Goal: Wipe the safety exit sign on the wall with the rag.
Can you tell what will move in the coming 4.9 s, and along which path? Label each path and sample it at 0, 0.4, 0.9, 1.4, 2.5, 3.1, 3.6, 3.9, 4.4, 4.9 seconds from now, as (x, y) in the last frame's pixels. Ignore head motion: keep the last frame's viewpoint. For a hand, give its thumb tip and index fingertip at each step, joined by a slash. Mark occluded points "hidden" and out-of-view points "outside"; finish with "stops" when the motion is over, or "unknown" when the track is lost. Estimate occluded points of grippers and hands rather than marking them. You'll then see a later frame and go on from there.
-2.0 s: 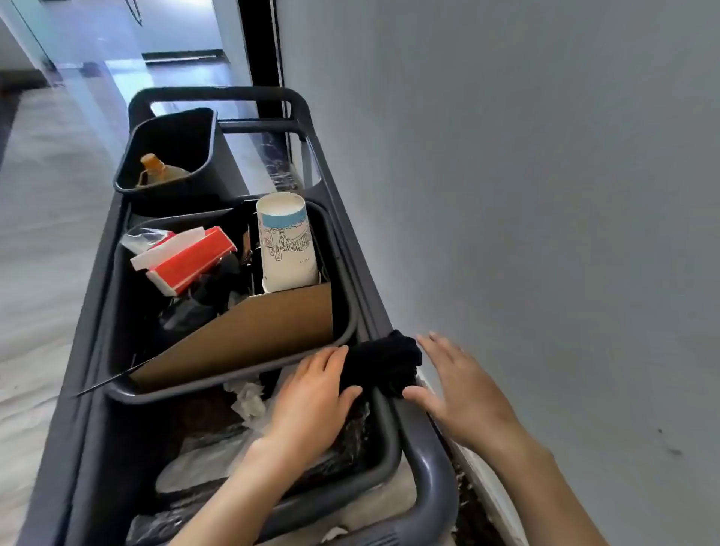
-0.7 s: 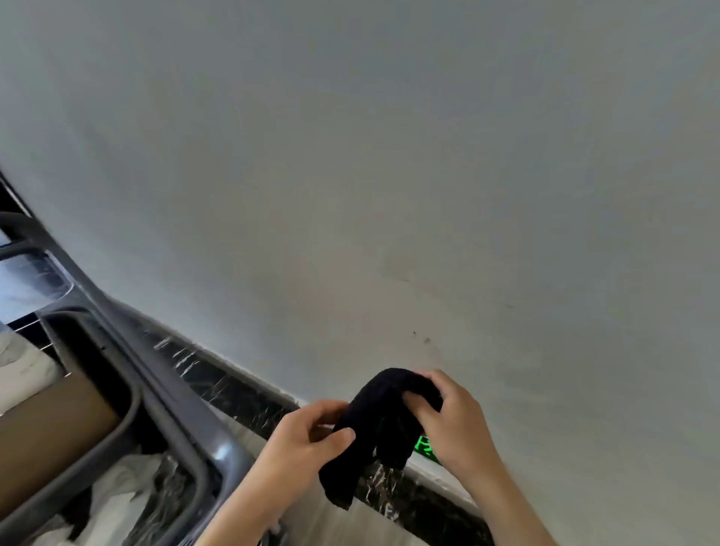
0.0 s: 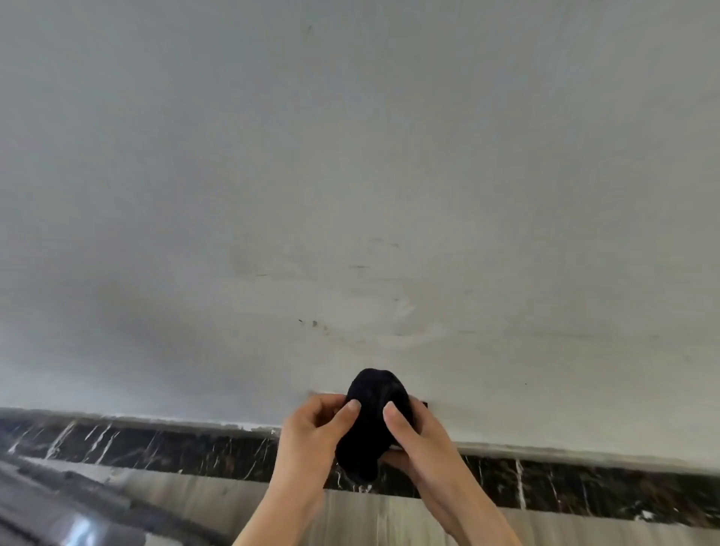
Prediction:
black rag: (371, 420) (379, 416) (384, 424) (375, 431) (328, 405) (340, 406) (363, 407) (375, 409) (393, 409) (398, 409)
left hand: (353, 402)/(360, 403) (344, 395)/(366, 410) (353, 381)/(353, 365) (356, 353)/(363, 339) stops
right hand: (378, 407)/(375, 393) (371, 424)/(379, 399) (378, 429)/(388, 411) (371, 436)/(380, 416) (334, 420)/(330, 399) (347, 421)/(345, 402) (367, 423)/(366, 403) (382, 421)/(378, 403) (397, 421)/(394, 403) (403, 426)/(401, 405)

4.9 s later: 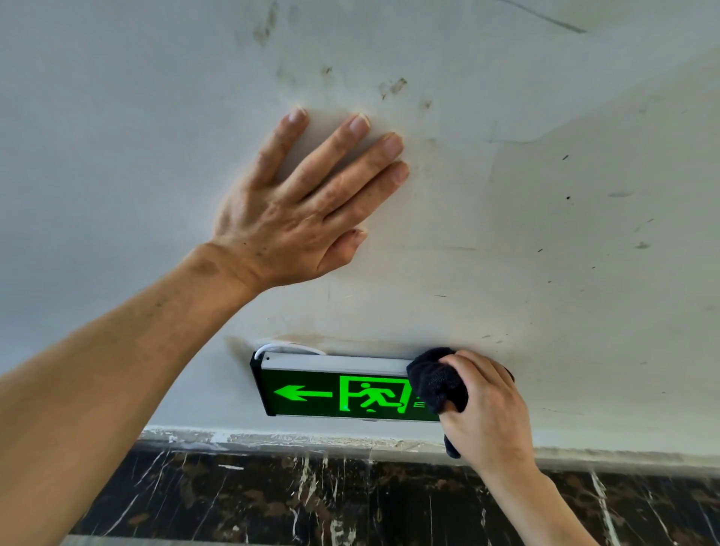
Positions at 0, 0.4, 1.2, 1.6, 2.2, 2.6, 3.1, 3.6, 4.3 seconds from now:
black rag: (438, 381) (446, 401) (531, 423) (518, 398) (497, 417) (487, 431) (467, 462) (420, 447) (318, 442)
right hand: (450, 417)/(444, 369) (462, 444)/(449, 394) (525, 422)/(550, 380) (502, 401)/(527, 360) (499, 419)/(503, 385) (487, 429)/(490, 396) (468, 466)/(475, 448) (425, 432)/(428, 420) (320, 437)/(331, 421)

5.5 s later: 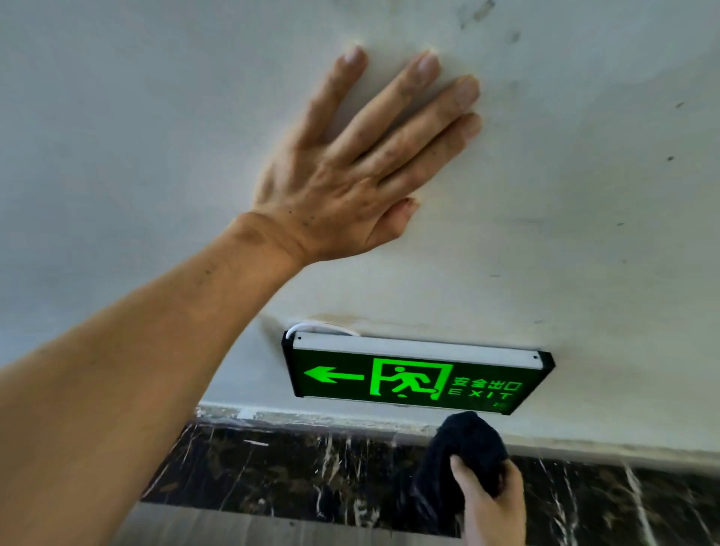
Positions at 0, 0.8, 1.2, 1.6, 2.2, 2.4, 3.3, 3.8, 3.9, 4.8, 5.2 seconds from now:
black rag: (457, 463) (522, 399) (451, 391) (350, 383) (309, 416) (438, 435) (457, 403) (364, 394) (348, 393) (498, 447) (499, 425)
right hand: (446, 457)/(479, 450) (499, 387)/(549, 387) (428, 391)/(457, 377) (338, 388)/(353, 368) (306, 419)/(316, 392) (429, 441)/(457, 424) (440, 403)/(461, 391) (350, 397)/(361, 386) (337, 395)/(347, 384) (487, 446)/(521, 437) (485, 423)/(518, 411)

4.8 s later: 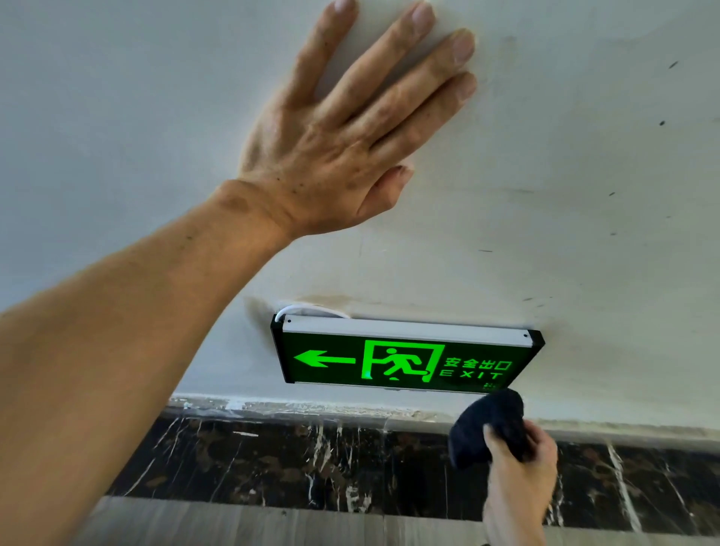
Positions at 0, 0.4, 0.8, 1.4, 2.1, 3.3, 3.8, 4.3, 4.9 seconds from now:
black rag: (489, 426) (489, 404) (416, 401) (317, 393) (312, 429) (371, 435) (224, 383) (258, 333) (271, 368)
left hand: (393, 135)/(447, 44) (392, 141)/(443, 52) (391, 143)/(442, 54) (392, 143)/(444, 62) (392, 146)/(441, 55) (356, 445)/(363, 425) (223, 386)/(203, 388) (263, 352)/(240, 319) (270, 381)/(268, 368)
right hand: (478, 425)/(511, 414) (476, 403)/(509, 389) (404, 399)/(425, 383) (308, 395)/(318, 382) (312, 436)/(329, 409) (438, 378)/(439, 338) (399, 224)/(405, 154) (393, 220)/(405, 154) (393, 220)/(403, 154)

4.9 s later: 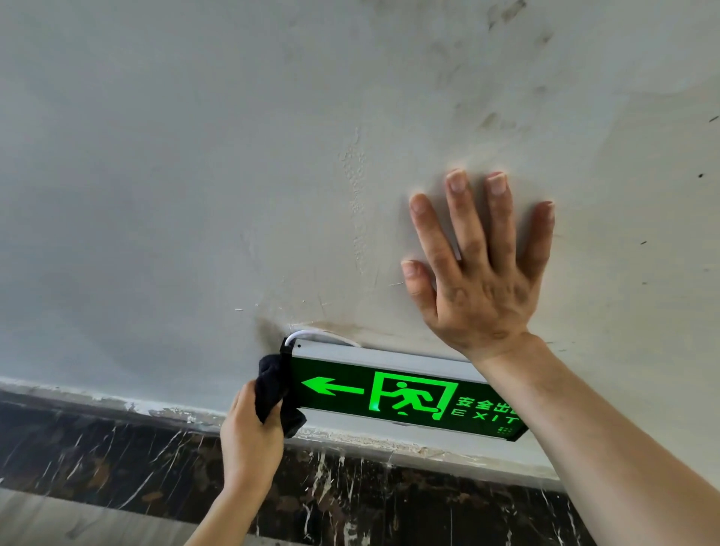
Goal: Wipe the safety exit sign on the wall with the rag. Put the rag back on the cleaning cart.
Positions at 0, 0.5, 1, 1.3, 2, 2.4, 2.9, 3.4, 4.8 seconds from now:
black rag: (277, 391) (303, 442) (353, 490) (372, 522) (436, 513) (659, 489) hidden hidden hidden
left hand: (274, 404)/(273, 390) (294, 444)/(298, 425) (361, 510)/(347, 459) (379, 531)/(383, 470) outside/(419, 475) (523, 441)/(540, 428) unknown
right hand: (411, 252)/(426, 189) (411, 251)/(425, 185) (412, 256)/(427, 185) (429, 339)/(430, 275) (482, 491)/(477, 463) outside unknown

